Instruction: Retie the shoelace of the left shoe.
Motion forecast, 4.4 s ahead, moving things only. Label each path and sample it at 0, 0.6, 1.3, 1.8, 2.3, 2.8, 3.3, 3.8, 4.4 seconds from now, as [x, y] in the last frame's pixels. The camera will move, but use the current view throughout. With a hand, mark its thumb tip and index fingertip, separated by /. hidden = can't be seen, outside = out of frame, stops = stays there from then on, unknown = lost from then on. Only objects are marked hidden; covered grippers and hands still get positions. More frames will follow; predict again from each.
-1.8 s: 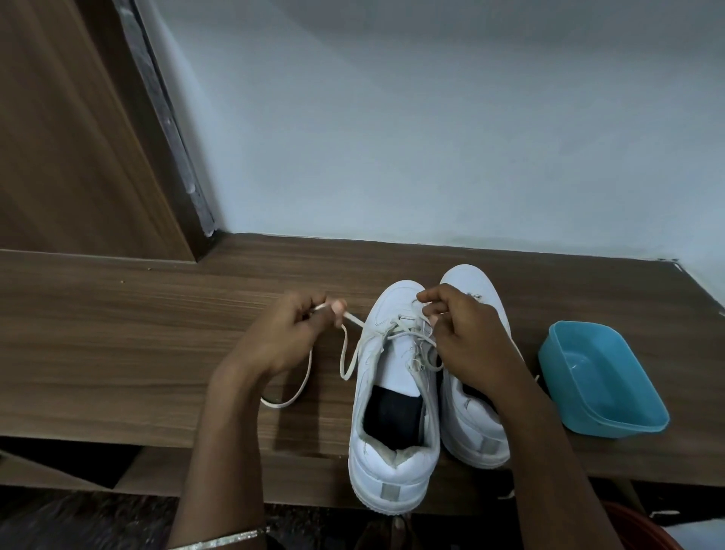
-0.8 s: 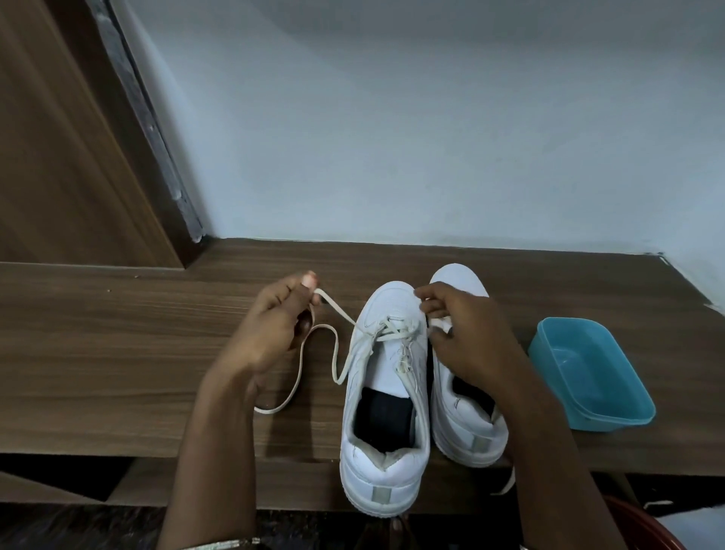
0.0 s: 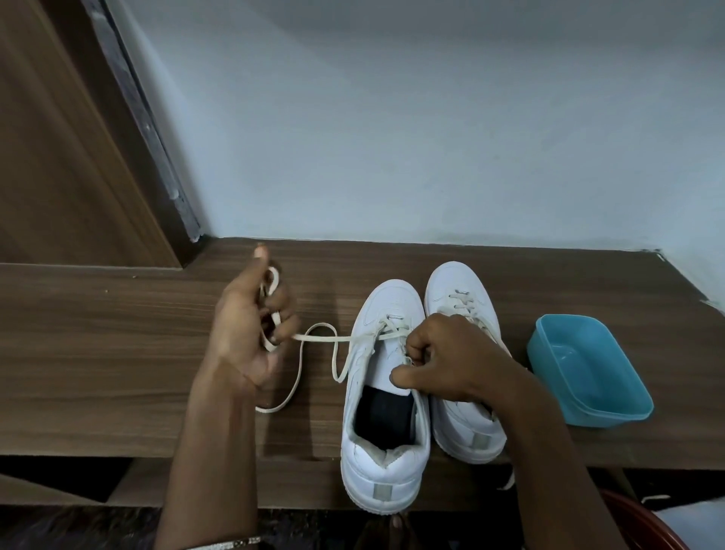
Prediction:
white shoelace: [328, 338] [339, 345] [334, 362] [318, 358] [338, 353] [348, 327] [365, 336] [356, 336] [362, 344]
left hand: [266, 248]/[275, 278] [345, 314]/[333, 343] [349, 352]/[340, 351] [320, 275]/[340, 276] [317, 294]/[313, 289] [275, 308]/[276, 304] [391, 275]/[408, 275] [352, 286]/[356, 306] [383, 306]/[389, 310]
right hand: [399, 377]/[434, 374] [408, 372]/[434, 375] [371, 341]/[404, 349] [308, 330]/[314, 339] [383, 286]/[387, 310] [496, 272]/[477, 269] [400, 279]/[388, 293] [426, 298]/[426, 297] [388, 299]/[401, 309]

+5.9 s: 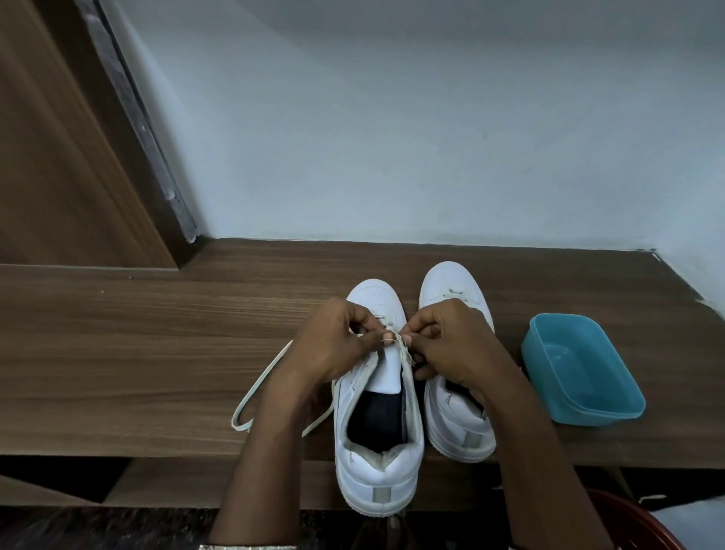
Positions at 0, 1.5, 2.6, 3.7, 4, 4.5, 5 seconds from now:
white sneaker: [377, 397] [377, 397] [377, 397] [383, 381] stops
white shoelace: [382, 341] [385, 339] [382, 335] [376, 326] stops
left hand: [394, 334]/[388, 339] [390, 370]/[378, 306] [391, 366]/[374, 303] [329, 313]/[335, 326] [328, 311]/[334, 325] [384, 344]/[361, 331] [363, 340]/[363, 341]
right hand: [406, 340]/[403, 345] [506, 262]/[512, 270] [411, 314]/[412, 319] [414, 323]/[432, 336] [418, 318]/[427, 334] [450, 296]/[444, 261] [389, 323]/[394, 320]

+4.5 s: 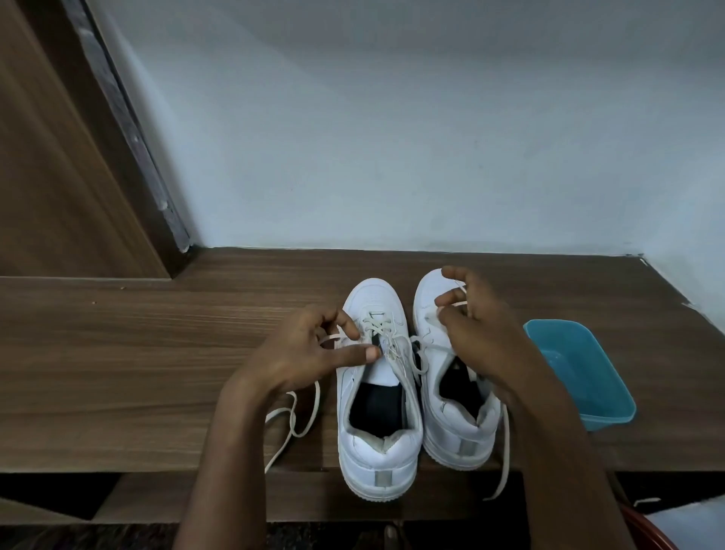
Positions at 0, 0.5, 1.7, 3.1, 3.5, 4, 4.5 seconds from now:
white shoelace: [376, 335] [371, 334] [342, 344] [334, 351] [323, 337] [324, 370] [329, 378]
left hand: [378, 352]/[356, 340] [357, 349]/[357, 350] [337, 316]/[335, 328] [322, 319]/[315, 342] [255, 278]/[251, 298] [354, 344]/[348, 328] [342, 332]/[342, 357]
right hand: [443, 303]/[437, 269] [383, 331]/[388, 329] [361, 348]/[366, 325] [365, 354]/[373, 310] [364, 356]/[373, 309] [365, 356]/[372, 311] [375, 339]/[365, 337]

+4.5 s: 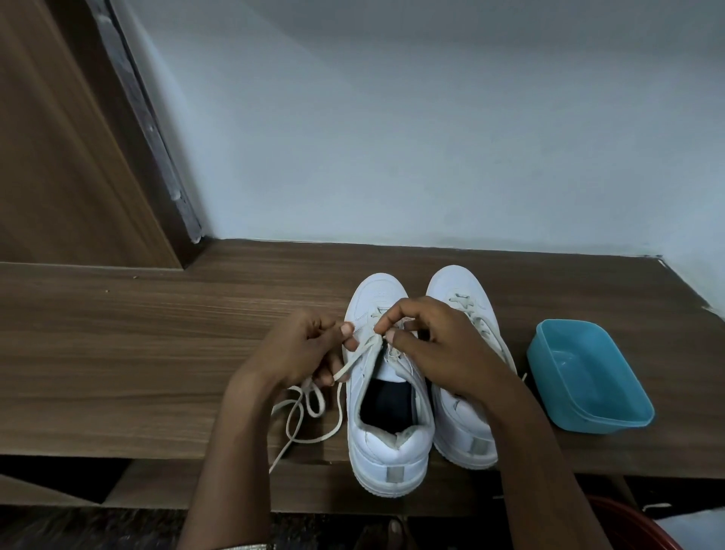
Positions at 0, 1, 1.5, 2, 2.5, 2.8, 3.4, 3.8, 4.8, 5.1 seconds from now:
white shoelace: [340, 372] [340, 359] [357, 329] [361, 320] [369, 328] [360, 346] [351, 345] [350, 344] [393, 335] [397, 336]
left hand: [353, 327]/[353, 351] [352, 297]/[356, 297] [321, 295]/[330, 274] [302, 312]/[308, 309] [289, 288]/[275, 300] [392, 281]/[400, 271] [345, 283]/[349, 296] [354, 299]/[361, 294] [390, 341]/[393, 347] [398, 349]/[397, 344]
right hand: [388, 334]/[377, 332] [362, 329]/[377, 331] [416, 270]/[415, 301] [548, 257]/[528, 249] [502, 257]/[480, 245] [385, 307]/[381, 301] [393, 335]/[418, 330] [381, 367]/[404, 341] [408, 348]/[409, 352] [410, 341]/[408, 346]

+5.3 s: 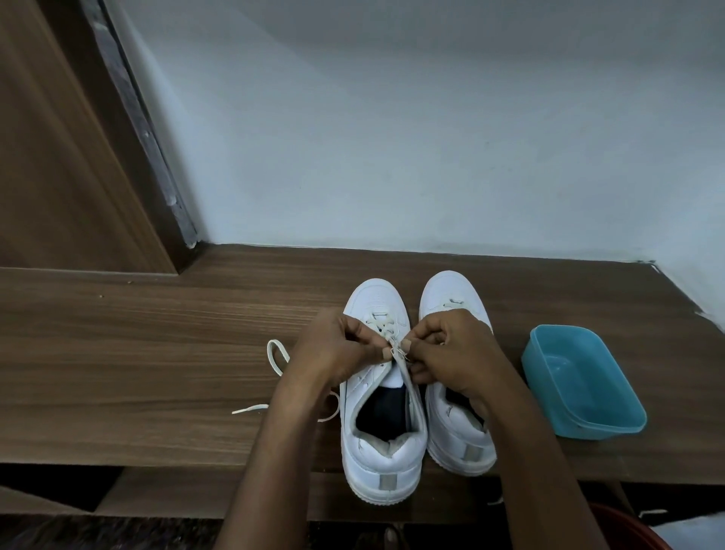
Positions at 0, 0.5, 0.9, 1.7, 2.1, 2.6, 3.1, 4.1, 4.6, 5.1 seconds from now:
left hand: [394, 354]/[387, 349] [402, 366]/[369, 326] [400, 369]/[368, 326] [388, 382]/[360, 334] [390, 386]/[361, 340] [393, 383]/[362, 357] [355, 332]/[355, 351] [380, 364]/[365, 345] [377, 364]/[363, 361] [368, 363]/[363, 363]
right hand: [407, 343]/[405, 350] [496, 272]/[499, 283] [403, 351]/[397, 345] [405, 310]/[416, 310] [415, 337]/[415, 347] [444, 291]/[449, 302] [414, 329]/[407, 348] [412, 305]/[435, 274] [405, 331]/[400, 308] [420, 316]/[412, 309]

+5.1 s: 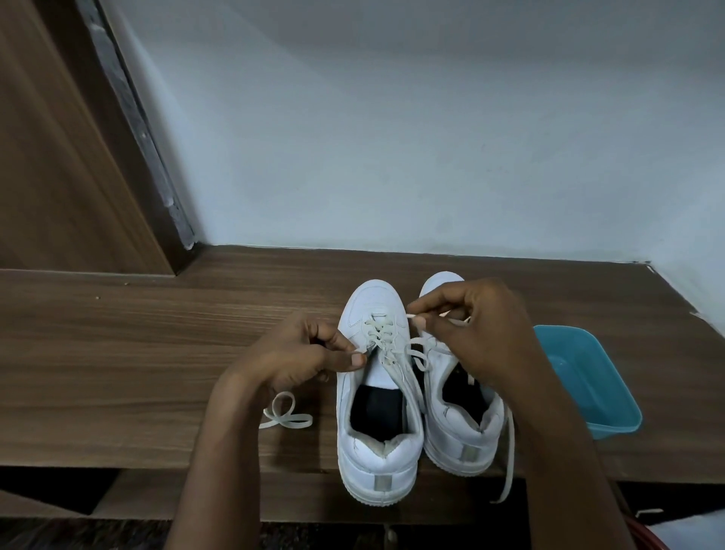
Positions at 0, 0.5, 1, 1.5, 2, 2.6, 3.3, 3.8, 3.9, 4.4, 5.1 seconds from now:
white shoelace: [390, 340] [365, 352] [369, 351] [322, 350] [323, 363] [328, 365] [315, 364] [317, 376] [317, 376] [302, 384] [315, 399]
left hand: [365, 364]/[360, 363] [349, 365]/[353, 363] [352, 359]/[357, 357] [267, 277]/[271, 281] [327, 330]/[315, 347] [325, 316]/[311, 303] [290, 267]/[269, 302] [351, 363]/[346, 360] [352, 362]/[347, 364] [312, 367]/[296, 356] [357, 384]/[348, 375]
right hand: [417, 317]/[409, 309] [375, 355]/[372, 345] [361, 364]/[369, 343] [364, 370]/[372, 337] [365, 375]/[371, 339] [366, 375]/[373, 337] [364, 375]/[378, 338] [368, 374]/[381, 340] [369, 372]/[382, 341] [360, 344]/[366, 345] [366, 352]/[365, 344]

